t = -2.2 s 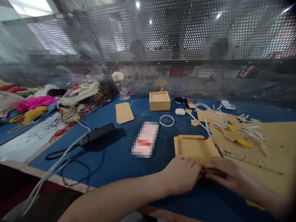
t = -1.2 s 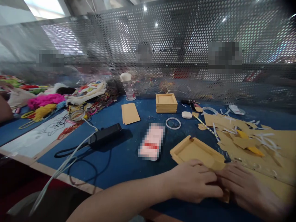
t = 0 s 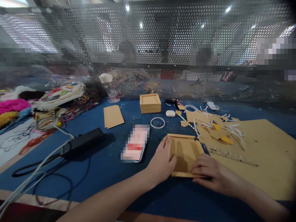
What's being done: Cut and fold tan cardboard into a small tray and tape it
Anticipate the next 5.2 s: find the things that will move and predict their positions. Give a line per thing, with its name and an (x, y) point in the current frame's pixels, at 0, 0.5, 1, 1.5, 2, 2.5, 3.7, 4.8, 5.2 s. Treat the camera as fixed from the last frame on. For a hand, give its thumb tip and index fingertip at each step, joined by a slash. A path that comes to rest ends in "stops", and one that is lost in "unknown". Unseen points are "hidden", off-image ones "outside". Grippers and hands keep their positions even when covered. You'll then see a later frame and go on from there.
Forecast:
tan cardboard tray with folded flaps: (186, 155) (192, 158) (192, 161) (199, 168) stops
thin white tape roll: (158, 123) (158, 123) (158, 122) (192, 148) (199, 158) (207, 153) (198, 152) (207, 158) (195, 156)
left hand: (172, 155)/(173, 138) (171, 159)/(175, 142) (165, 129)/(163, 125) (201, 154)/(192, 156) (196, 161)/(194, 169) (201, 166)/(206, 171) (204, 168)/(201, 172) (201, 171)/(209, 175) (207, 173)/(196, 178)
right hand: (196, 180)/(190, 176) (198, 184)/(195, 181) (200, 179)/(197, 180) (206, 163)/(202, 153) (204, 157)/(202, 155) (205, 148)/(200, 151) (205, 154)/(200, 143) (205, 150)/(203, 155) (208, 156)/(201, 146)

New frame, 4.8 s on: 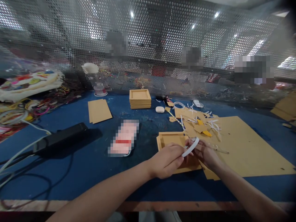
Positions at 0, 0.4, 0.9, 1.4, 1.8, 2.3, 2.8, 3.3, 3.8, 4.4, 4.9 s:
thin white tape roll: (190, 147) (180, 146) (188, 146) (189, 143) (185, 147) (191, 146) (191, 145) (194, 148) (185, 147) (190, 145) (186, 148)
left hand: (184, 158)/(191, 162) (189, 160)/(180, 166) (185, 153)/(187, 159) (185, 157)/(192, 160) (188, 157)/(185, 159) (185, 155)/(188, 160) (184, 158)/(191, 161) (188, 161)/(194, 165) (185, 151)/(184, 154) (186, 155)/(193, 156) (186, 153)/(185, 158)
right hand: (188, 141)/(187, 146) (191, 146)/(186, 138) (191, 140)/(189, 139) (187, 143)/(190, 149) (188, 147)/(185, 136) (191, 139)/(190, 143) (189, 141)/(189, 148) (186, 153)/(189, 165) (190, 144)/(186, 140) (190, 141)/(190, 145) (191, 145)/(187, 141)

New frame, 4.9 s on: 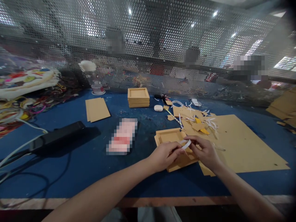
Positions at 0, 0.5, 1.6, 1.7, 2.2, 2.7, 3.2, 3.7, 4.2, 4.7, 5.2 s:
thin white tape roll: (184, 146) (187, 142) (191, 148) (191, 148) (187, 149) (187, 149) (187, 148) (187, 147) (184, 148) (186, 148) (185, 151)
left hand: (184, 150)/(182, 155) (184, 152)/(188, 154) (187, 155)/(191, 162) (187, 156)/(192, 162) (187, 149)/(181, 161) (188, 149)/(191, 157) (188, 152)/(191, 151) (186, 151)/(188, 156) (181, 150)/(179, 156) (182, 151)/(177, 160) (179, 155)/(176, 163)
right hand: (189, 142)/(184, 138) (189, 136)/(190, 146) (195, 138)/(191, 145) (193, 138)/(191, 146) (185, 147)/(182, 147) (189, 143)/(185, 146) (189, 138)/(187, 143) (190, 140)/(186, 143) (188, 145)/(184, 144) (190, 144)/(186, 143) (191, 147)/(185, 145)

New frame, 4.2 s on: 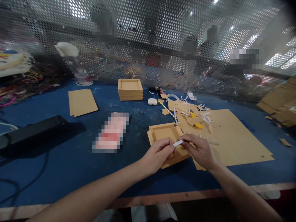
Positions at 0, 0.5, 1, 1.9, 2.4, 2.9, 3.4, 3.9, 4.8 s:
tan cardboard tray with folded flaps: (169, 142) (169, 142) (169, 142) (169, 142) (169, 142) (169, 142) (174, 145) (179, 153) (175, 160)
thin white tape roll: (178, 144) (181, 144) (180, 147) (177, 145) (162, 124) (161, 126) (155, 124) (153, 122) (157, 128)
left hand: (175, 146)/(173, 153) (176, 147)/(171, 157) (173, 152)/(169, 160) (170, 151)/(169, 156) (164, 129)/(163, 137) (164, 130)/(163, 136) (162, 128)/(163, 133) (162, 131)/(165, 125) (165, 136)/(164, 138)

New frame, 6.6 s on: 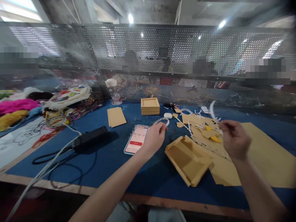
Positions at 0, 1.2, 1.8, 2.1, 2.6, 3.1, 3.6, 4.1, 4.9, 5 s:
short white tape strip: hidden (181, 148) (177, 141) stops
left hand: (161, 126)/(164, 131) (170, 144)/(173, 145) (168, 141)/(168, 138) (167, 143)/(167, 141) (166, 142)/(166, 143) stops

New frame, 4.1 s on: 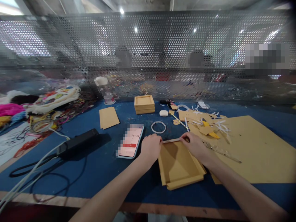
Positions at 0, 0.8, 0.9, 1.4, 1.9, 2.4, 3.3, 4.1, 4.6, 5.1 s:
tan cardboard tray with folded flaps: (180, 163) (180, 163) (180, 163) (181, 163) (181, 163) (181, 162) (181, 164) (185, 168) stops
left hand: (161, 141)/(161, 143) (161, 141)/(161, 143) (161, 141)/(161, 143) (161, 141)/(161, 143) (161, 141)/(161, 143) (161, 141)/(162, 143) (164, 140)/(165, 142) (167, 142)/(170, 142) (167, 143)/(171, 142) (165, 139)/(166, 140)
right hand: (182, 139)/(181, 140) (182, 138)/(181, 140) (182, 138)/(181, 140) (182, 139)/(181, 140) (183, 139)/(182, 141) (183, 139)/(182, 140) (176, 143)/(174, 141) (180, 140)/(179, 142) (186, 140)/(182, 142) (187, 138)/(188, 140)

